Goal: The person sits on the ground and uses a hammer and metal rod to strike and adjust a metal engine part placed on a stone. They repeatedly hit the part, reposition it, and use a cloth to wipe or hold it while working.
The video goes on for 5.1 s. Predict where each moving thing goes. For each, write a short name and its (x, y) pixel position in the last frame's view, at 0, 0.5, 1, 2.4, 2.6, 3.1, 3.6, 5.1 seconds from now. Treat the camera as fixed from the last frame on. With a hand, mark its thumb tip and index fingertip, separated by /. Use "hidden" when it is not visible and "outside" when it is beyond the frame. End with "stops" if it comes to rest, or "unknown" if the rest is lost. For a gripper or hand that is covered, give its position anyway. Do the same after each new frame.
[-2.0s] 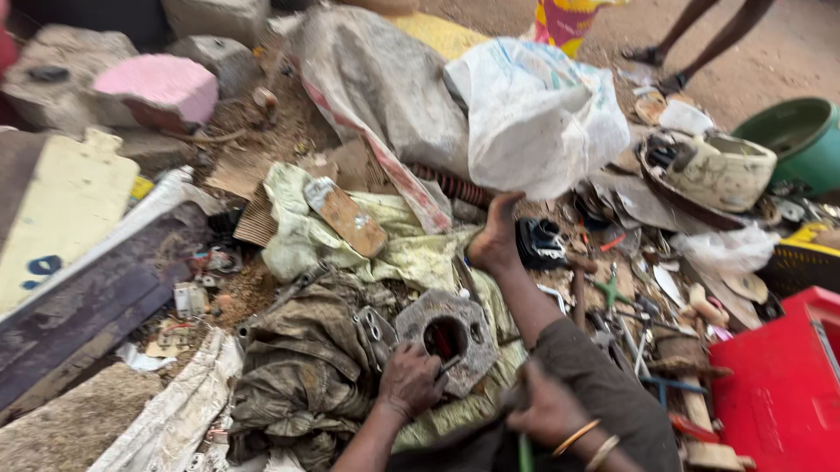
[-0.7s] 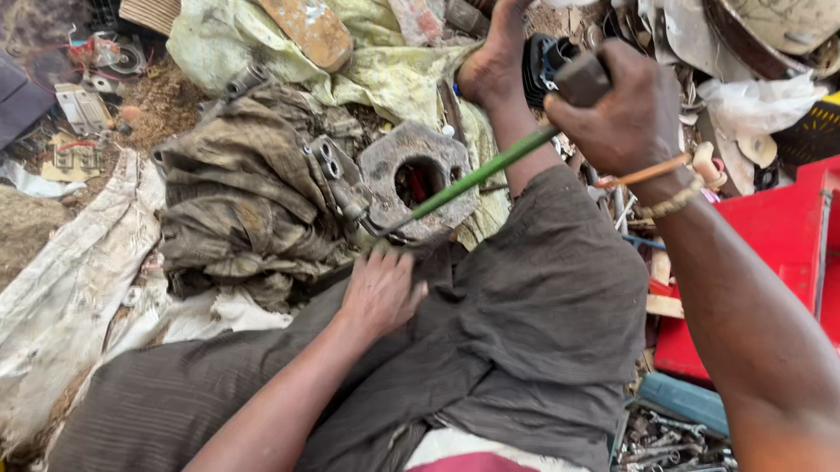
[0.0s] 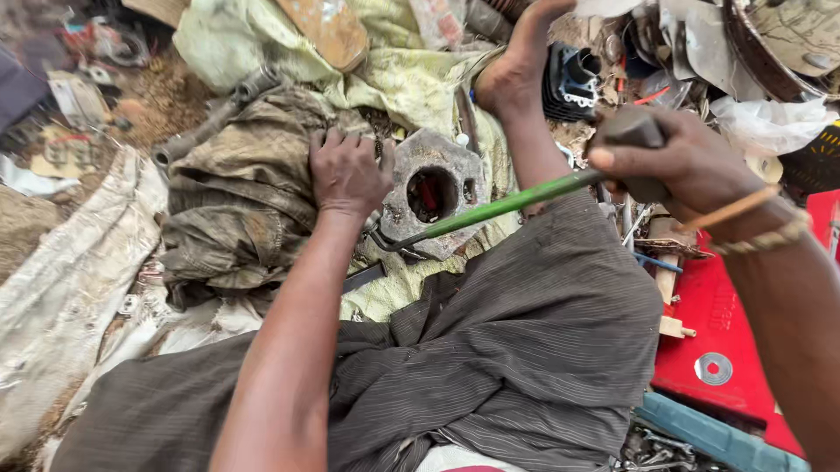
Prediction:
hammer with green handle: (538, 194) (587, 202) (435, 301) (356, 360) (360, 353) (424, 399) (434, 365) (418, 348)
L-shaped metal hex key: (400, 244) (421, 242) (383, 250) (394, 251) (405, 268) (388, 266) (388, 266) (408, 218)
grey metal tubular engine part: (367, 216) (369, 217) (370, 217) (363, 182) (377, 187) (366, 192) (366, 202) (368, 159)
dirty olive-brown cloth: (244, 199) (244, 199) (244, 199) (252, 221) (294, 236) (290, 240) (270, 217) (267, 206)
left hand: (391, 146)/(369, 156) (384, 145)/(383, 155) (381, 148)/(369, 160) (323, 177)/(329, 168) (340, 182)/(343, 167) (350, 190)/(342, 159) (379, 175)/(346, 149) (329, 130)/(279, 111)
right hand: (602, 156)/(603, 149) (586, 113)/(601, 104) (498, 41)/(526, 9) (509, 76)/(552, 37) (509, 28)/outside (511, 57)/(544, 12) (511, 48)/(528, 0) (508, 51)/(558, 8)

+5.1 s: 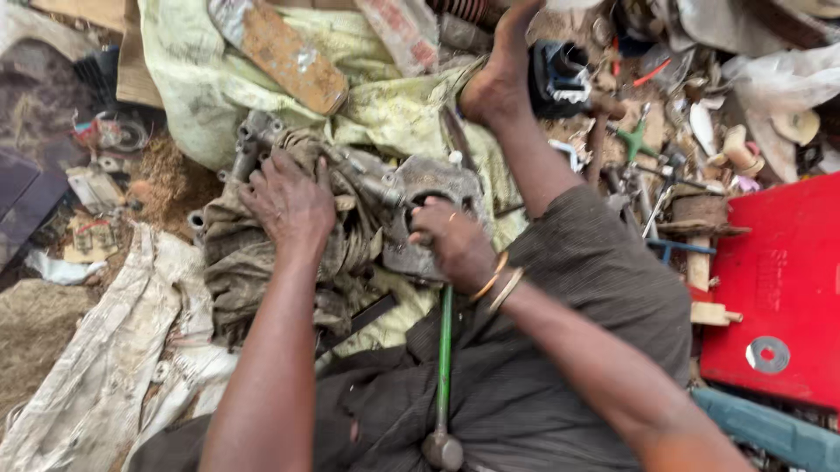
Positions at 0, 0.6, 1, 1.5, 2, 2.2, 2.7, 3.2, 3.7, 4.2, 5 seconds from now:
hammer with green handle: (445, 374) (445, 374) (445, 374) (445, 374) (445, 374) (445, 374) (445, 374) (445, 374) (445, 374) (456, 354) (458, 368)
L-shaped metal hex key: (415, 236) (426, 224) (433, 217) (422, 202) (417, 209) (414, 208) (412, 212) (420, 192) (429, 169) stops
grey metal tubular engine part: (370, 181) (360, 176) (359, 165) (362, 180) (365, 182) (365, 181) (359, 184) (371, 174) (344, 154) (343, 145) (339, 152)
dirty olive-brown cloth: (276, 249) (285, 231) (279, 225) (281, 236) (281, 240) (281, 241) (273, 240) (277, 244) (263, 220) stops
left hand: (322, 165)/(274, 154) (313, 159)/(264, 152) (319, 162)/(271, 153) (317, 158)/(263, 148) (314, 159)/(265, 150) (316, 157)/(263, 147) (316, 155)/(263, 146) (320, 180)/(280, 166) (430, 207)/(399, 175) (429, 199)/(405, 163) (425, 204)/(402, 161)
right hand: (489, 49)/outside (502, 62)/(552, 8) (500, 62)/(534, 10) (504, 48)/(523, 6) (515, 25)/(491, 13) (514, 25)/(493, 13) (495, 39)/(492, 22) (493, 64)/(506, 42) (502, 49)/(521, 23) (494, 39)/(516, 11) (504, 49)/(544, 10)

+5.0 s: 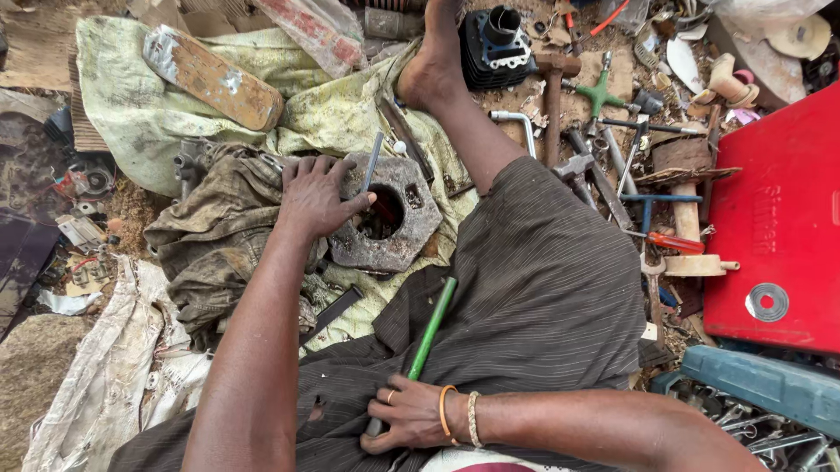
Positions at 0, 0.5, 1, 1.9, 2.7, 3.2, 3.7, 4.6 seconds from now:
hammer with green handle: (420, 357) (429, 350) (525, 109) (437, 56) (431, 72) (437, 51) (443, 195) (378, 267)
L-shaped metal hex key: (371, 165) (371, 165) (371, 165) (377, 176) (398, 199) (414, 186) (388, 184) hidden
grey metal tubular engine part: (278, 164) (278, 160) (282, 161) (282, 166) (341, 206) (356, 199) (366, 177) (310, 189)
dirty olive-brown cloth: (220, 239) (220, 239) (220, 239) (220, 239) (223, 247) (230, 249) (252, 237) (223, 245)
left hand: (373, 200)/(348, 161) (376, 195)/(352, 158) (371, 203)/(354, 161) (376, 203)/(360, 180) (321, 148)/(306, 149) (317, 160)/(312, 134) (337, 137)/(314, 97) (289, 203)/(254, 158)
right hand: (412, 31)/outside (432, 38)/outside (578, 25)/(619, 9) (413, 26)/(420, 22) (417, 3)/outside outside (377, 7)/outside (417, 62)/outside

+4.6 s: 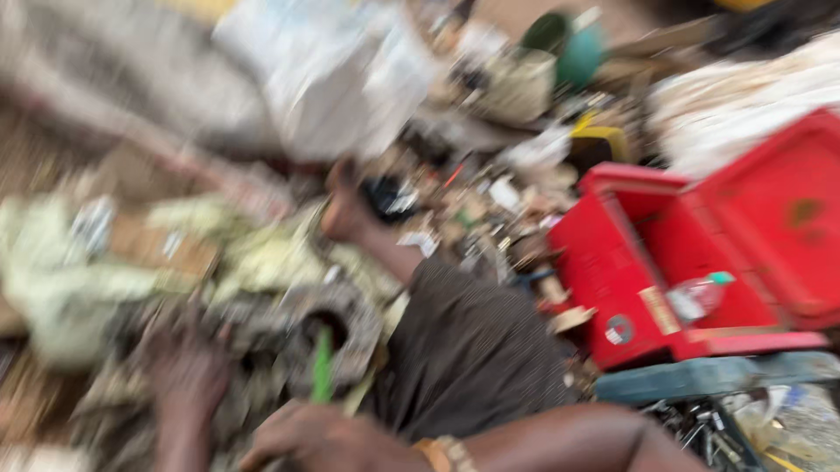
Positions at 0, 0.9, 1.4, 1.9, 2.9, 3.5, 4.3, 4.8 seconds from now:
hammer with green handle: (322, 380) outside outside stops
L-shaped metal hex key: hidden (306, 352) (306, 352) (289, 328) (322, 328) (311, 326) (303, 330) (308, 340)
grey metal tubular engine part: (249, 319) (239, 328) (239, 323) (236, 325) (235, 322) (237, 326) (234, 330) (238, 340)
dirty olive-brown cloth: (164, 387) (160, 434) (146, 426) (147, 420) (154, 406) (154, 415) (149, 421) (158, 425)
left hand: (229, 335)/(194, 299) (211, 341)/(161, 312) (191, 337)/(156, 311) (186, 341)/(157, 316) (184, 343)/(159, 316) (186, 345)/(159, 320) (184, 352)/(156, 327) (187, 351)/(159, 329)
right hand: (334, 208)/(338, 168) (323, 211)/(333, 171) (313, 303)/(294, 287) (311, 360)/(291, 362) (336, 339)/(328, 336) (314, 313)/(309, 324) (315, 329)/(308, 329) (318, 325)/(316, 335)

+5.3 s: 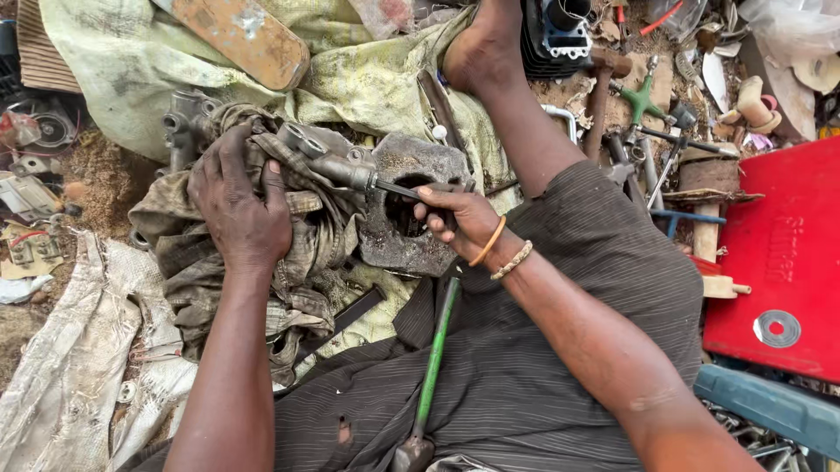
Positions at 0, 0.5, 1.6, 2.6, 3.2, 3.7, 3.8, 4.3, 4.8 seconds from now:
L-shaped metal hex key: (407, 193) (407, 180) (432, 176) (425, 179) (418, 170) (422, 177) (427, 169) (413, 174) (420, 178)
grey metal tubular engine part: (332, 161) (338, 146) (327, 127) (321, 132) (311, 121) (316, 130) (319, 120) (307, 131) (308, 130)
dirty olive-brown cloth: (234, 236) (239, 223) (269, 205) stops
flat rusty metal bar: (440, 110) (440, 110) (458, 111) (449, 119) (501, 121) (571, 119) (607, 104) (476, 213) (498, 218)
left hand: (275, 167)/(249, 127) (277, 163)/(249, 122) (401, 183)/(398, 163) (404, 185)/(398, 164) (392, 183)/(387, 161) stops
right hand: (429, 187)/(422, 197) (424, 189)/(413, 194) (464, 152)/(470, 149) (460, 156)/(467, 146) (482, 158)/(492, 155) (538, 121)/(529, 112) (571, 130)/(550, 142) (476, 217)/(467, 228) (493, 210)/(482, 220)

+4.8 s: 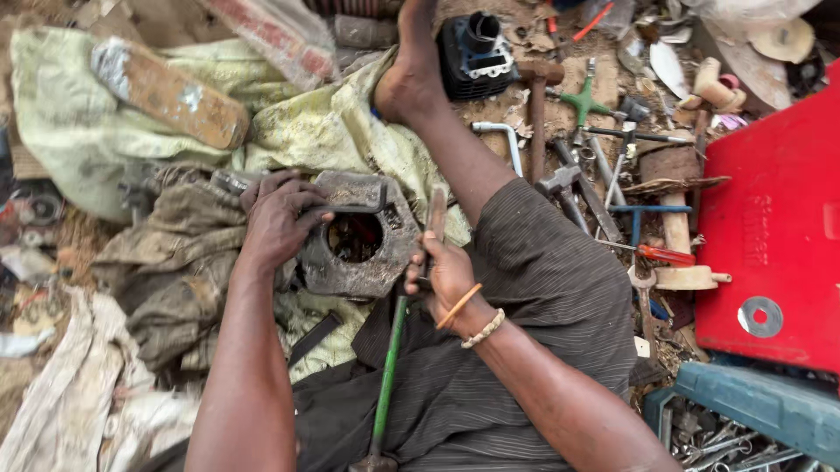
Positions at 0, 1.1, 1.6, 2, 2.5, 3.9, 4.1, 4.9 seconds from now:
L-shaped metal hex key: (357, 208) (340, 212) (328, 209) (324, 205) (324, 209) (321, 209) (321, 211) (351, 200)
flat rusty metal bar: (432, 236) hidden hidden (421, 214) stops
right hand: (427, 228)/(419, 240) (361, 206)/(364, 202) (343, 204)/(349, 204) (339, 207)/(349, 203) (341, 213)/(338, 207) (336, 205)/(336, 213) (335, 208)/(336, 215) (433, 208)/(445, 202)

